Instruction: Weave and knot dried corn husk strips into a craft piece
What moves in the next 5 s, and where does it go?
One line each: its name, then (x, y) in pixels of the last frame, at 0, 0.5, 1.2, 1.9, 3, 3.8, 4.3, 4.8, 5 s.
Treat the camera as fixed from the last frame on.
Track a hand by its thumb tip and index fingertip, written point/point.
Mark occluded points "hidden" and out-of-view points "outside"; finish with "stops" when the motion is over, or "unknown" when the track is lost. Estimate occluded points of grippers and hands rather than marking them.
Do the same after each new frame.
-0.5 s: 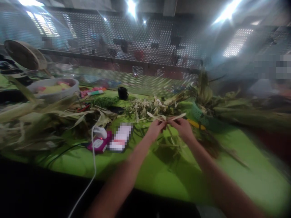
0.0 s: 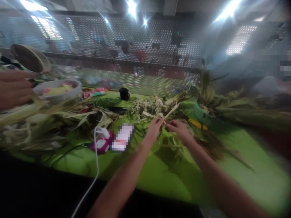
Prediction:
right hand: (166, 123)/(167, 127) (166, 122)/(164, 116) (166, 121)/(165, 119) (167, 122)/(166, 120) (168, 123)/(165, 122) (167, 120)/(166, 118) (168, 118)/(168, 118) (163, 124)/(161, 124) (166, 119)/(165, 117)

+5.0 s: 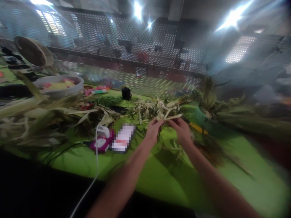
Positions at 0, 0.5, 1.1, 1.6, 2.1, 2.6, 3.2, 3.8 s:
woven corn husk strip piece: (165, 119) (167, 120) (168, 123) (167, 119) (170, 121) (170, 122) stops
left hand: (165, 120)/(163, 122) (168, 124)/(167, 124) (170, 126)/(171, 127) (168, 123)/(168, 125) (171, 125)/(171, 125) (170, 126)/(168, 127) (171, 128)/(170, 129) (172, 129)/(170, 129)
right hand: (168, 122)/(168, 119) (169, 123)/(167, 123) (171, 121)/(170, 121) (171, 121)/(171, 120) (174, 119)/(172, 120) (173, 123)/(173, 121) (171, 125)/(172, 123) (172, 125)/(172, 124)

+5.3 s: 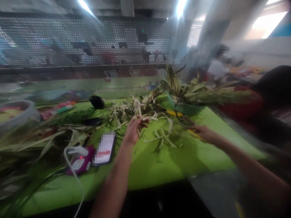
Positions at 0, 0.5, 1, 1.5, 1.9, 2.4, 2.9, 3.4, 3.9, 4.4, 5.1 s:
woven corn husk strip piece: (141, 118) (144, 118) (147, 120) (143, 119) (147, 119) (148, 119) (148, 120) (148, 120) (147, 122) (146, 122) (147, 120)
yellow-handled scissors: (191, 129) (175, 135) (170, 132) (176, 135) (180, 136) stops
left hand: (142, 118)/(141, 118) (144, 119)/(143, 119) (147, 121)/(146, 122) (143, 119)/(142, 118) (147, 120)/(147, 120) (151, 122)/(149, 125) (152, 124)/(150, 126) (152, 124)/(150, 126) (152, 126)/(153, 125) (154, 127)/(152, 129) (152, 123)/(152, 125)
right hand: (190, 133)/(188, 131) (175, 143)/(172, 139) (166, 133)/(170, 135) unknown

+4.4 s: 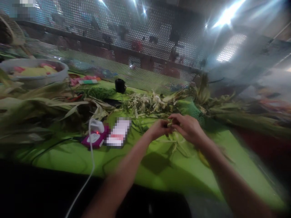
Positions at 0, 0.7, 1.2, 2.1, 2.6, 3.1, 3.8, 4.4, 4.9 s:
woven corn husk strip piece: (170, 122) (172, 120) (167, 117) (159, 115) (157, 117) (166, 116) (165, 115) (165, 115) (167, 118)
left hand: (177, 131)/(173, 131) (178, 126)/(174, 128) (170, 119)/(170, 121) (161, 113)/(162, 114) (159, 113)/(160, 114) (169, 116)/(168, 119) (166, 115)/(164, 116) (167, 116)/(163, 121) (177, 123)/(169, 126)
right hand: (174, 125)/(169, 118) (177, 120)/(177, 120) (174, 118)/(174, 114) (159, 123)/(159, 120) (158, 127)/(157, 128) (170, 114)/(169, 116) (166, 122)/(166, 121) (175, 118)/(174, 116) (165, 112)/(165, 113)

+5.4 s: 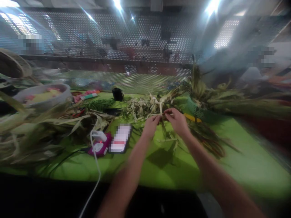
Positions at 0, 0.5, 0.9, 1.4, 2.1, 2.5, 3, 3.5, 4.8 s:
woven corn husk strip piece: (162, 115) (164, 117) (166, 118) (168, 118) (165, 118) (168, 120) (164, 117) (164, 118) (162, 119)
left hand: (162, 116)/(163, 119) (164, 120)/(164, 124) (169, 123)/(168, 124) (170, 125)/(171, 126) (166, 119)/(164, 124) (170, 124)/(169, 127) (164, 118)/(164, 118) (164, 119)/(163, 120) (162, 118)/(161, 118)
right hand: (166, 115)/(164, 114) (164, 115)/(163, 115) (166, 116)/(166, 117) (168, 112)/(169, 114) (166, 118)/(164, 114) (167, 116)/(169, 119) (167, 119)/(167, 118) (167, 118)/(167, 118) (165, 119)/(166, 121)

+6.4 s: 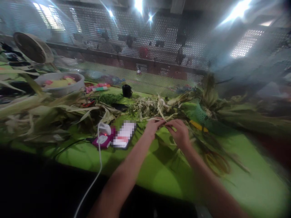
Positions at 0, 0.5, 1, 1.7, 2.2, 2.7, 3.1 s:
right hand: (167, 126)/(165, 125) (167, 124)/(169, 122) (169, 126)/(168, 126) (168, 127)/(167, 127) (166, 128)/(164, 127) (163, 132)/(159, 130) (170, 125)/(168, 124)

